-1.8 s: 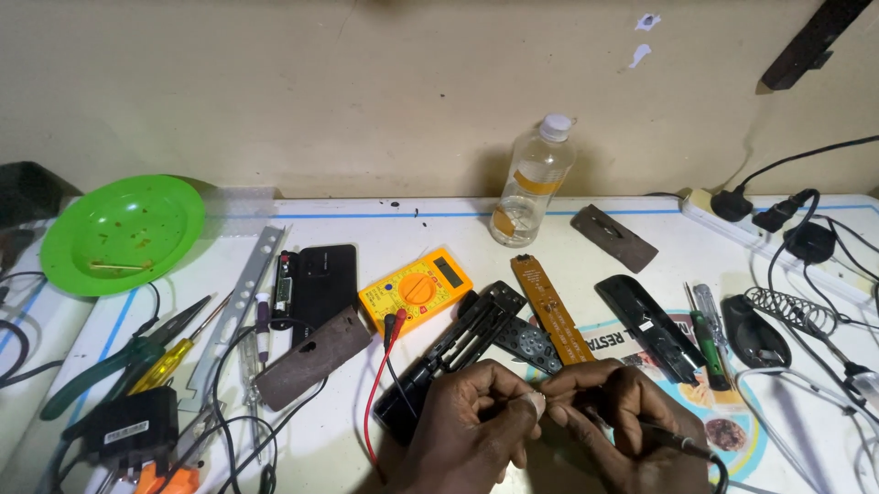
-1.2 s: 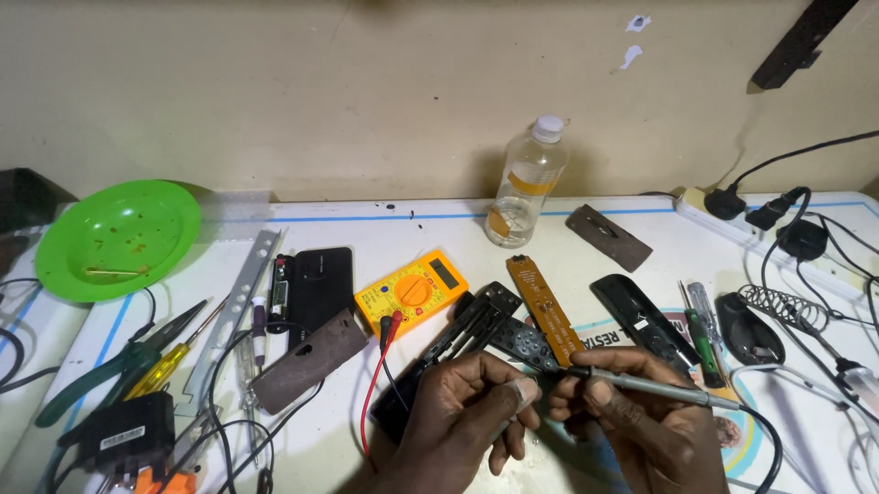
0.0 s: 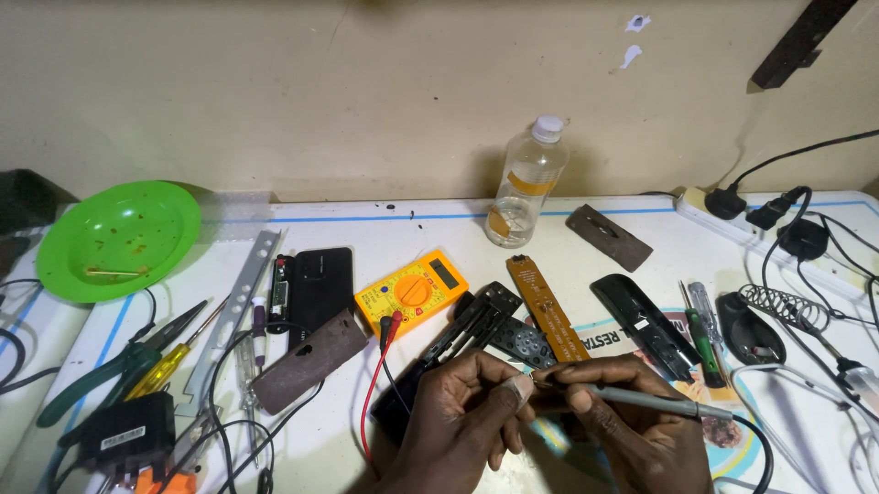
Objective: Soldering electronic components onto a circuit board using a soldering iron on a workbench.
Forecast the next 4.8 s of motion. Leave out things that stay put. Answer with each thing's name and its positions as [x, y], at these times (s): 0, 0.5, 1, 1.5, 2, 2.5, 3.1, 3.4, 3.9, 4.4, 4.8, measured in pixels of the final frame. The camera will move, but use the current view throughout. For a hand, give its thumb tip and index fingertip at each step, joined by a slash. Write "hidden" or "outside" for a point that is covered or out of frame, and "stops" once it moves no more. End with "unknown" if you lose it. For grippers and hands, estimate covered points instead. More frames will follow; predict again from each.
grey-black multimeter probe: [640, 401] [647, 400] [648, 404] [645, 408] [645, 408] [648, 399] [643, 416] [647, 420] [642, 435] [621, 447] [619, 455]
left hand: [526, 380]/[523, 397] [525, 386]/[525, 397] [532, 387]/[527, 400] [533, 388]/[531, 395] [530, 386]/[527, 398] [530, 389]/[527, 399] [531, 393]/[527, 401] [530, 382]/[528, 394] [527, 379]/[530, 377] [531, 389]/[531, 391] [534, 395]/[533, 400]
right hand: [576, 396]/[568, 380] [577, 395]/[567, 382] [576, 397]/[570, 386] [574, 400]/[569, 390] [574, 401]/[566, 387] [584, 394]/[575, 382] [569, 404]/[560, 393] [572, 406]/[564, 389] [565, 402]/[558, 391] [555, 400]/[541, 385] [557, 399]/[545, 394]

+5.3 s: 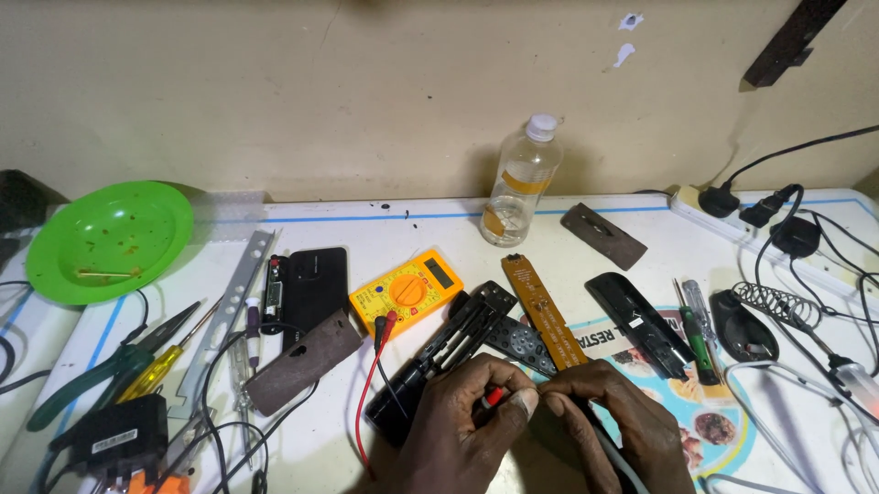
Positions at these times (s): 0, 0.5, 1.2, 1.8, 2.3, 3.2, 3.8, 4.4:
grey-black multimeter probe: [613, 451] [640, 430] [638, 431] [649, 414] [646, 415] [650, 418] [648, 415] [633, 403]
red multimeter probe: [493, 398] [492, 399] [490, 399] [489, 411] [489, 421] [494, 430] [495, 430] hidden
tiny electronic component with wire leads: hidden [549, 377] [545, 388] [553, 392] [551, 391] hidden hidden [536, 393]
left hand: [526, 399]/[528, 402] [508, 388]/[548, 366] [535, 394]/[535, 394] [543, 405]/[536, 398] [546, 406]/[542, 408] [545, 414]/[541, 418] [544, 415]/[534, 416] [531, 404]/[527, 403]
right hand: [552, 397]/[545, 395] [563, 387]/[557, 387] [549, 392]/[546, 406] [566, 389]/[564, 389] [562, 385]/[562, 394] [551, 395]/[558, 407] [550, 395]/[554, 412] [566, 398]/[567, 364]

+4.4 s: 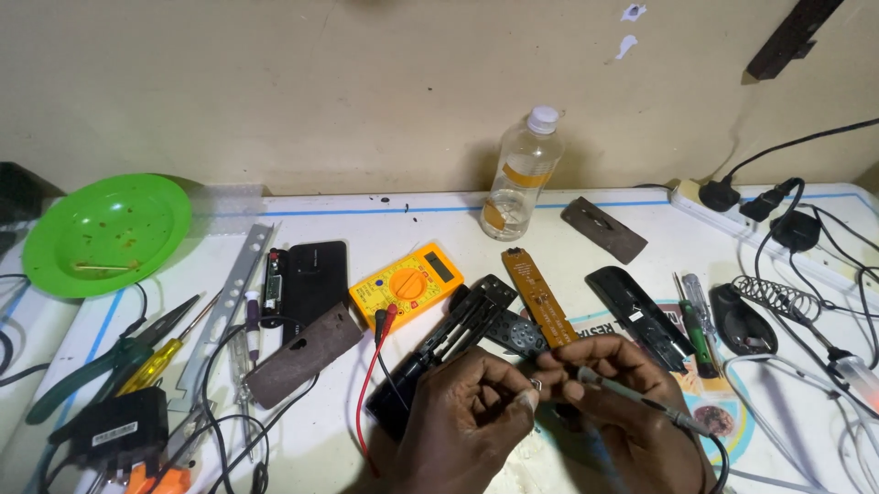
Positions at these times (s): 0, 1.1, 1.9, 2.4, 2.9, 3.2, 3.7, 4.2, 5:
grey-black multimeter probe: [632, 395] [632, 402] [624, 416] [627, 418] [626, 414] [625, 427] [615, 436] [616, 443] [643, 377]
red multimeter probe: hidden hidden hidden [485, 410] [485, 409] [490, 403] [495, 399] [495, 398] [489, 390]
tiny electronic component with wire leads: [536, 386] [528, 378] [525, 381] [528, 384] [528, 384] [527, 383] [525, 381] [524, 383] [518, 373]
left hand: [531, 396]/[527, 395] [521, 385]/[517, 383] [521, 394]/[517, 396] [525, 399]/[518, 396] [523, 397]/[517, 397] [518, 401]/[518, 393] [513, 392]/[509, 395] [516, 394]/[510, 395] [509, 385]/[505, 380]
right hand: [565, 390]/[567, 357] [565, 399]/[564, 376] [560, 418]/[564, 394] [564, 418]/[569, 393] [569, 415]/[570, 390] [555, 421]/[566, 397] [543, 429]/[572, 408] [536, 426]/[567, 410] [621, 379]/[571, 334]

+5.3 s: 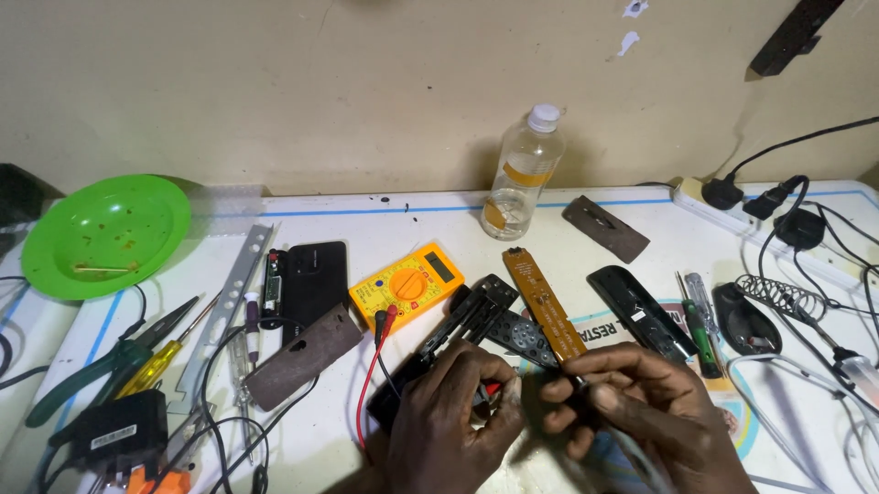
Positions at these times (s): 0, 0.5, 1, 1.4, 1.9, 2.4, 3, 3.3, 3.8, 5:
grey-black multimeter probe: [625, 442] [608, 418] [611, 421] [611, 424] [613, 421] [609, 422] [610, 423] [608, 418] [611, 421] [612, 449]
red multimeter probe: [490, 390] [499, 396] [505, 405] [508, 410] [508, 410] [509, 414] [511, 416] [509, 414] [510, 413] [517, 427]
tiny electronic component with wire leads: [519, 373] [529, 380] [535, 393] [537, 398] [538, 398] [541, 402] [542, 404] [541, 402] [542, 402] [549, 415]
left hand: [510, 384]/[503, 384] [519, 384]/[514, 389] [525, 393]/[518, 397] [528, 399]/[521, 404] [531, 404]/[523, 402] [533, 408]/[527, 406] [535, 407]/[527, 408] [535, 406]/[523, 411] [535, 407]/[526, 413] [533, 420]/[531, 424]
right hand: [594, 399]/[571, 373] [561, 398]/[548, 391] [544, 409]/[547, 401] [545, 405]/[548, 413] [544, 409]/[548, 411] [546, 411]/[551, 418] [545, 409]/[551, 418] [548, 412]/[550, 411] [546, 412]/[549, 411] [554, 413]/[564, 432]

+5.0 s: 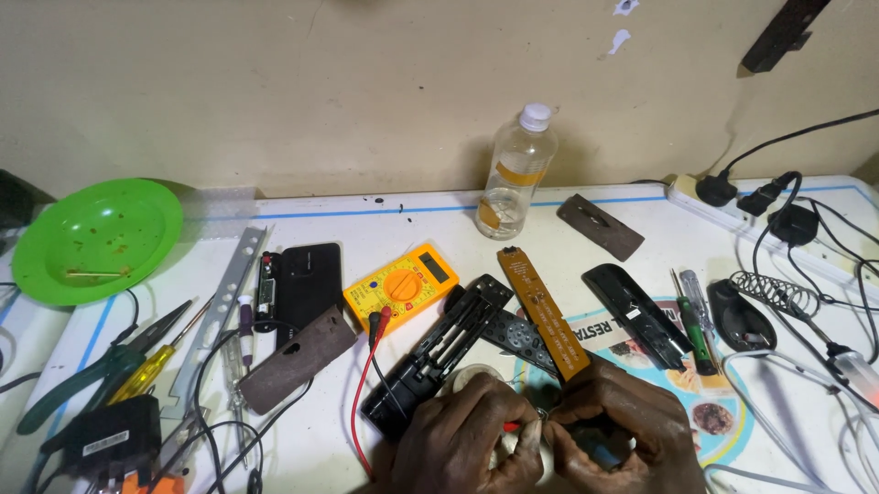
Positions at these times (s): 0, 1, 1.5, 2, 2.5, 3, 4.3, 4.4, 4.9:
grey-black multimeter probe: [604, 447] [614, 433] [606, 427] [608, 424] stops
tiny electronic component with wire leads: [541, 414] [537, 406] [534, 403] stops
left hand: [526, 419]/[523, 424] [526, 408]/[520, 416] [532, 409]/[514, 417] [529, 414]/[517, 416] [527, 414]/[516, 416] [527, 410]/[514, 418] [528, 409]/[514, 406] stops
right hand: [546, 412]/[556, 431] [555, 414]/[546, 408] [542, 409]/[539, 410] stops

